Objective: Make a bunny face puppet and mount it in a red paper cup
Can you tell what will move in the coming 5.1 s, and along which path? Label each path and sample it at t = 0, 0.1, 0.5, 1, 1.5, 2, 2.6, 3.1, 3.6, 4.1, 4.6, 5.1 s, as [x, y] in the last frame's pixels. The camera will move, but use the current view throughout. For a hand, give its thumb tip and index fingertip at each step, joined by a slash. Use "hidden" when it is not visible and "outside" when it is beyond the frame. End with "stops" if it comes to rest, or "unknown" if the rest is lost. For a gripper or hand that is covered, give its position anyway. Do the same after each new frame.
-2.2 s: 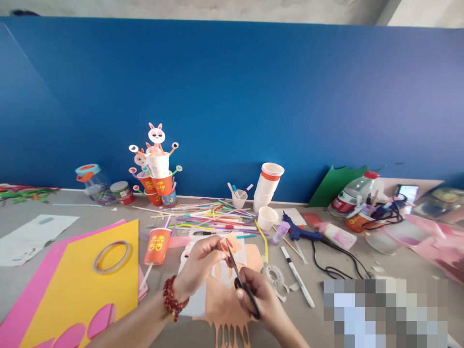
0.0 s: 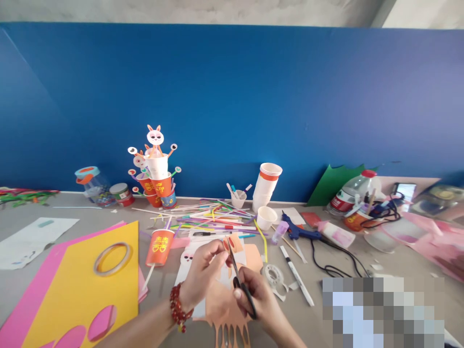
small peach paper cutout: [226, 246] [226, 246] [229, 249] [229, 251] [230, 251] [230, 251] [230, 251] [230, 250] [231, 254] stops
left hand: [228, 250]/[231, 264] [227, 251]/[229, 265] [229, 256]/[231, 269] [230, 256]/[232, 270] [230, 257]/[231, 271] [230, 257]/[230, 270] [229, 255]/[230, 269] [229, 254]/[230, 268] [231, 260]/[229, 273] stops

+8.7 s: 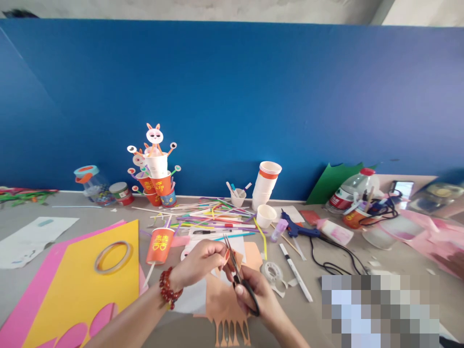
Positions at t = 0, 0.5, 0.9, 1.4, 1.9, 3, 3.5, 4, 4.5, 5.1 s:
black-handled scissors: [238, 274] [238, 272] [253, 267] [254, 266] [239, 273] [238, 273] [239, 272] [240, 272] [251, 269] [254, 266]
small peach paper cutout: [227, 255] [226, 254] [236, 271] [239, 269] [228, 250] [229, 253] [228, 254] [228, 254] [236, 279] [231, 255]
left hand: [226, 261]/[222, 268] [225, 261]/[219, 266] [228, 280]/[226, 287] [235, 269]/[234, 279] [228, 249]/[220, 259] [231, 251]/[222, 261] [230, 251]/[222, 262] [229, 252]/[223, 263] [232, 282]/[226, 286] [229, 255]/[227, 260]
right hand: [235, 286]/[239, 288] [235, 284]/[241, 287] [237, 276]/[241, 266] [238, 273]/[245, 264] [235, 284]/[242, 285] [235, 283]/[243, 286] [235, 284]/[242, 287] [236, 284]/[244, 287] [236, 282]/[242, 272] [240, 267]/[246, 268]

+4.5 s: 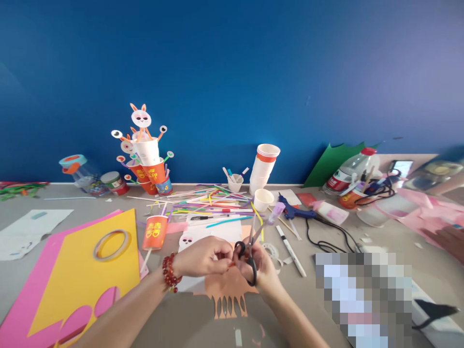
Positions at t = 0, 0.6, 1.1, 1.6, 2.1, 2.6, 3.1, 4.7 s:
black-handled scissors: [248, 251] [251, 248] [235, 254] [235, 254] [235, 253] [235, 253] [253, 244] [279, 235]
small peach paper cutout: [233, 261] [228, 238] [223, 233] [224, 233] [223, 233] [223, 232] [231, 244] hidden
left hand: [229, 264]/[224, 268] [225, 239]/[224, 243] [224, 231]/[218, 236] [223, 231]/[220, 236] [224, 231]/[220, 236] [224, 230]/[220, 236] [228, 241]/[227, 246] [244, 243]/[245, 237]
right hand: [233, 264]/[239, 254] [237, 250]/[243, 250] [230, 263]/[239, 266] [229, 262]/[239, 265] [229, 262]/[240, 265] [229, 261]/[239, 265] [237, 251]/[242, 243] [265, 232]/[268, 232]

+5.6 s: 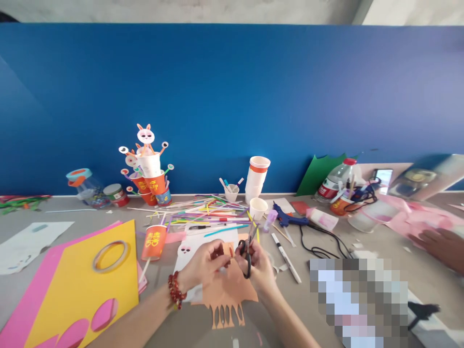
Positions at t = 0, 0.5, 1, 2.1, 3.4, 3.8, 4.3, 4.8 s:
black-handled scissors: [246, 249] [230, 256] stops
small peach paper scrap: [228, 249] [216, 233] [218, 236] [217, 235] [216, 232] stops
left hand: [233, 255]/[228, 259] [222, 238]/[221, 243] [223, 239]/[224, 242] [223, 240]/[224, 241] [220, 240]/[223, 240] [221, 238]/[223, 240] [222, 238]/[222, 242] [221, 237]/[220, 243]
right hand: [235, 254]/[242, 252] [222, 266]/[231, 269] [221, 267]/[231, 269] [222, 264]/[233, 270] stops

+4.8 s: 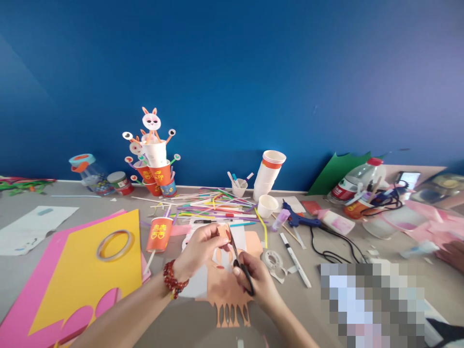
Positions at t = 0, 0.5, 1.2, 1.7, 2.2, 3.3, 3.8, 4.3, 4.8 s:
black-handled scissors: [239, 259] [239, 260] [239, 260] [238, 261] [238, 262] [242, 258] [249, 257] [250, 255] [229, 265]
small peach paper scrap: [223, 231] [223, 232] [223, 232] [223, 234] [223, 234] [219, 235] [230, 262] [229, 255] [217, 240]
left hand: [231, 238]/[229, 243] [231, 238]/[229, 244] [228, 238]/[226, 243] [228, 239]/[227, 245] [228, 240]/[229, 246] [220, 240]/[215, 244] [228, 261]/[226, 264] [232, 261]/[227, 265] [218, 244]/[218, 248]
right hand: [232, 268]/[242, 273] [233, 268]/[242, 275] [233, 270]/[242, 275] [233, 270]/[243, 277] [233, 270]/[242, 277] [236, 265]/[249, 272] [234, 266]/[242, 261] [234, 259]/[243, 257] [220, 276]/[226, 278]

